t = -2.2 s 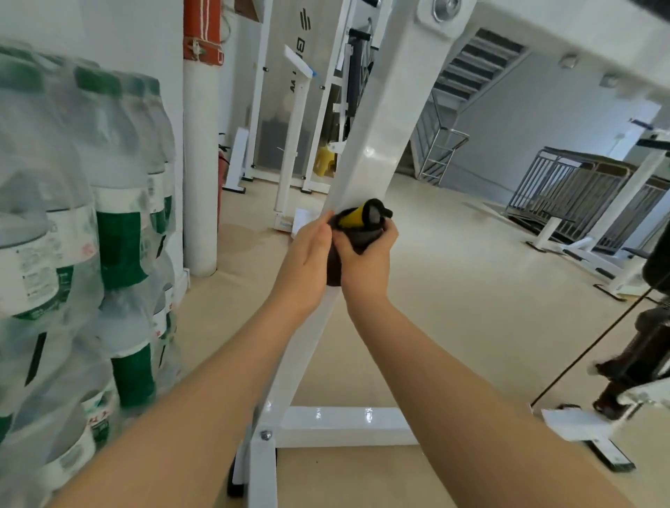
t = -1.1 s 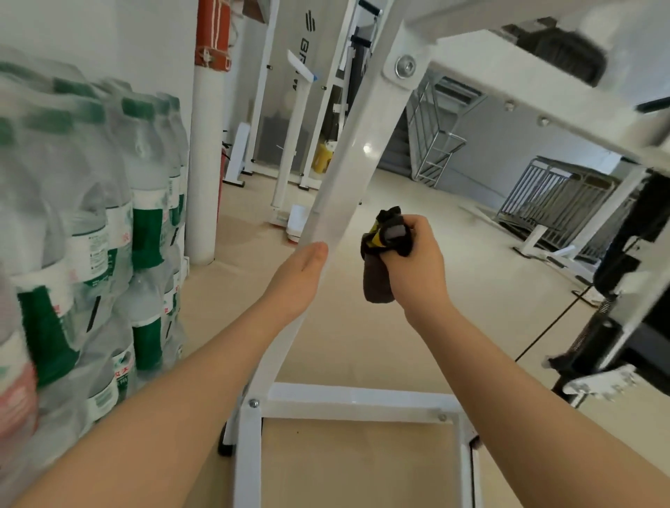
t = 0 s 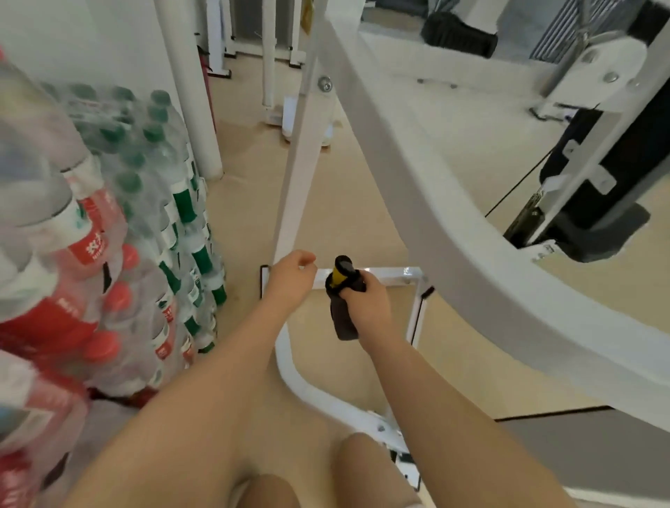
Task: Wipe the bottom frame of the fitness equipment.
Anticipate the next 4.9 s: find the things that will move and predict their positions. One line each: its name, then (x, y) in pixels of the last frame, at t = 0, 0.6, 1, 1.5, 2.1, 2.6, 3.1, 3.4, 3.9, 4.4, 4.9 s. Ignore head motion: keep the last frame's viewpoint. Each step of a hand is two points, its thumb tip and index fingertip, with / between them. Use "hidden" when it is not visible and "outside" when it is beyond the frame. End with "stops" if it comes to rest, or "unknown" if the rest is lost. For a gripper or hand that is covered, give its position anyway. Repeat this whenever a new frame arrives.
gray and yellow cleaning cloth: (344, 295) (301, 297) (484, 238) (449, 229) (380, 96) (357, 50) (348, 60) (332, 37) outside outside outside
left hand: (307, 262)/(314, 255) (316, 260)/(312, 253) (374, 205)/(426, 155) (408, 206)/(383, 186) (339, 66)/(359, 55) (342, 40)/(352, 30) (311, 30)/(319, 17) (289, 4)/outside outside outside outside
right hand: (342, 288)/(337, 278) (277, 288)/(298, 259) (528, 165)/(555, 48) (476, 212)/(471, 178) (361, 131)/(418, 82) (336, 81)/(383, 33) (332, 62)/(349, 20) (327, 30)/(335, 4) outside outside outside

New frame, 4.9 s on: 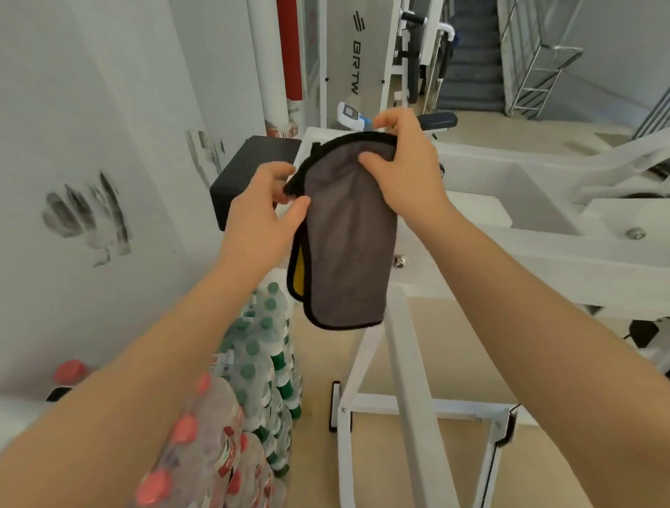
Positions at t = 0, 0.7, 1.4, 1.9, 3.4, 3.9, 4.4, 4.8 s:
gray and yellow cleaning cloth: (343, 233) (344, 249) (394, 252) (329, 253) (397, 257) (472, 266) (510, 276) (469, 260)
left hand: (307, 192)/(298, 165) (311, 251)/(315, 186) (316, 246)/(313, 192) (309, 244)/(297, 179) (372, 247)/(343, 222) (411, 253)/(397, 229) (413, 253)/(400, 230) (402, 256)/(397, 227)
right hand: (358, 150)/(372, 116) (328, 223)/(355, 214) (379, 229)/(394, 213) (302, 230)/(310, 206) (391, 241)/(392, 216) (454, 241)/(469, 221) (502, 233)/(505, 222) (458, 247)/(464, 220)

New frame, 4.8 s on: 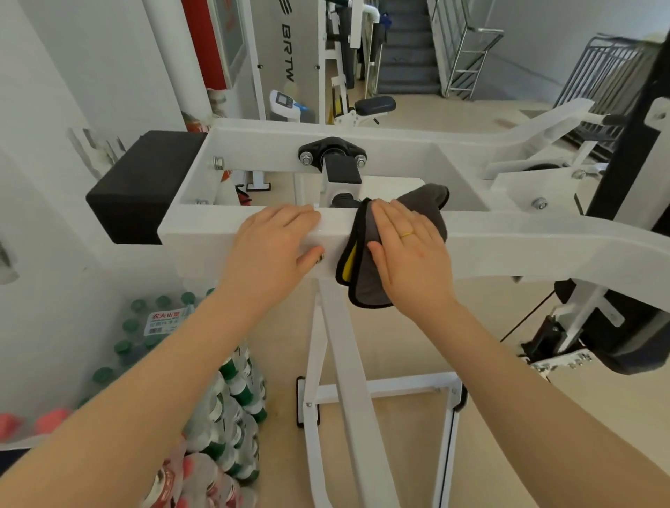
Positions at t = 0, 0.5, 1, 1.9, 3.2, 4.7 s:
gray and yellow cleaning cloth: (385, 247) (274, 254) (285, 251) (403, 253) (481, 240) (488, 228)
left hand: (317, 250)/(310, 220) (221, 257)/(206, 213) (227, 248)/(208, 216) (362, 270)/(363, 222) (475, 240)/(458, 218) (464, 239)/(463, 208)
right hand: (372, 235)/(379, 206) (224, 210)/(217, 186) (233, 239)/(258, 199) (379, 198)/(393, 212) (490, 226)/(487, 209) (478, 240)/(470, 211)

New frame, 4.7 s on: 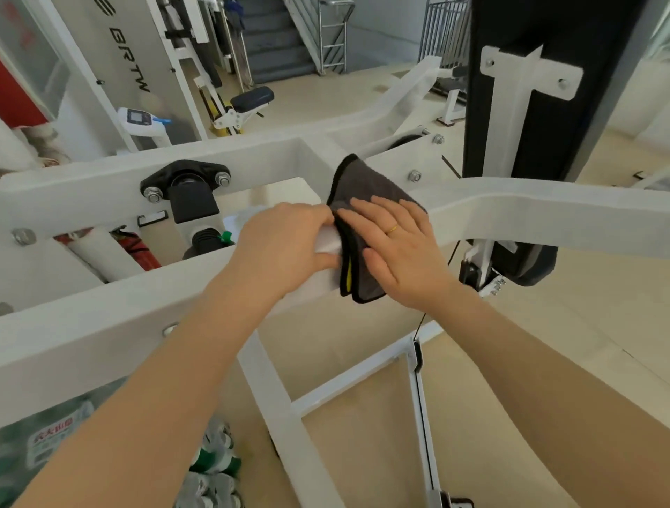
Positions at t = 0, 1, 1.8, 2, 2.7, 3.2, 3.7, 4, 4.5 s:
gray and yellow cleaning cloth: (368, 225) (483, 221) (443, 223) (492, 217) (450, 223) (448, 209) (457, 218) (492, 215) (533, 220)
left hand: (345, 247)/(336, 212) (394, 265)/(394, 230) (390, 252)/(393, 214) (405, 228)/(400, 201) (363, 240)/(375, 195) (366, 237)/(370, 198) (397, 261)/(403, 231) (393, 258)/(394, 223) (427, 212)/(427, 179)
right hand: (361, 242)/(347, 210) (479, 201)/(479, 178) (444, 200)/(434, 189) (492, 200)/(492, 180) (442, 204)/(442, 179) (441, 191)/(430, 177) (449, 175)/(436, 173) (492, 173)/(488, 173) (531, 196)/(535, 181)

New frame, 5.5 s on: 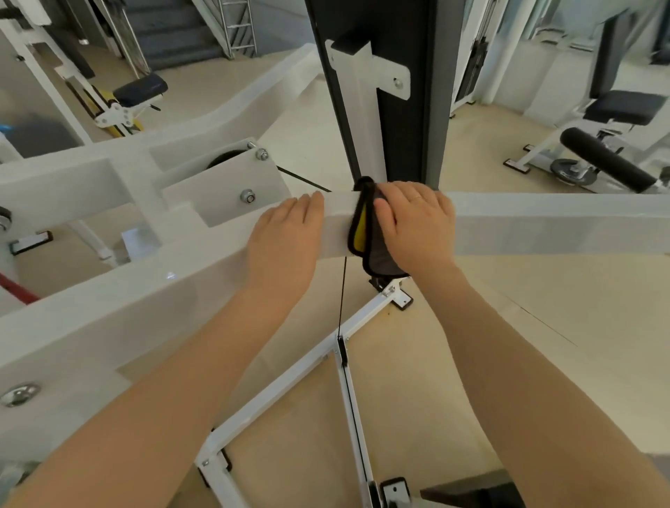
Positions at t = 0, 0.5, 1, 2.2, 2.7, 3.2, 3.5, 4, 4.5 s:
gray and yellow cleaning cloth: (381, 230) (323, 233) (226, 265) (205, 275) (302, 241) (354, 239) (222, 290) (181, 323) (16, 432)
left hand: (297, 252)/(306, 212) (273, 241)/(273, 221) (173, 307)/(161, 263) outside/(36, 331) (147, 293)/(177, 253) (159, 290)/(184, 260) outside/(4, 336) outside outside
right hand: (379, 196)/(378, 190) (296, 184)/(302, 193) (206, 231)/(211, 226) (172, 271)/(235, 253) (273, 227)/(325, 228) (311, 214)/(359, 238) (181, 270)/(246, 269) (143, 303)/(207, 300) outside/(63, 364)

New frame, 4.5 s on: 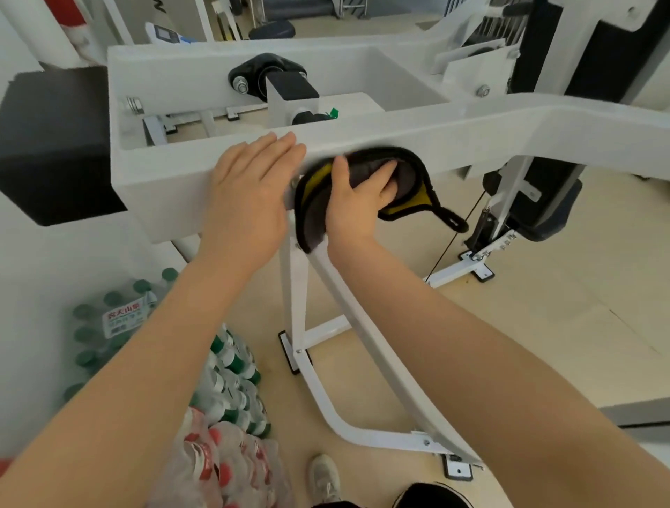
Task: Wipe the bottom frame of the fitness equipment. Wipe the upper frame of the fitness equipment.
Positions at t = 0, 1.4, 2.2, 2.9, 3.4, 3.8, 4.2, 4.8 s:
gray and yellow cleaning cloth: (361, 192) outside outside outside outside outside outside outside
left hand: (274, 185)/(293, 147) outside outside outside outside outside outside outside
right hand: (334, 158)/(390, 158) outside outside outside outside outside outside outside

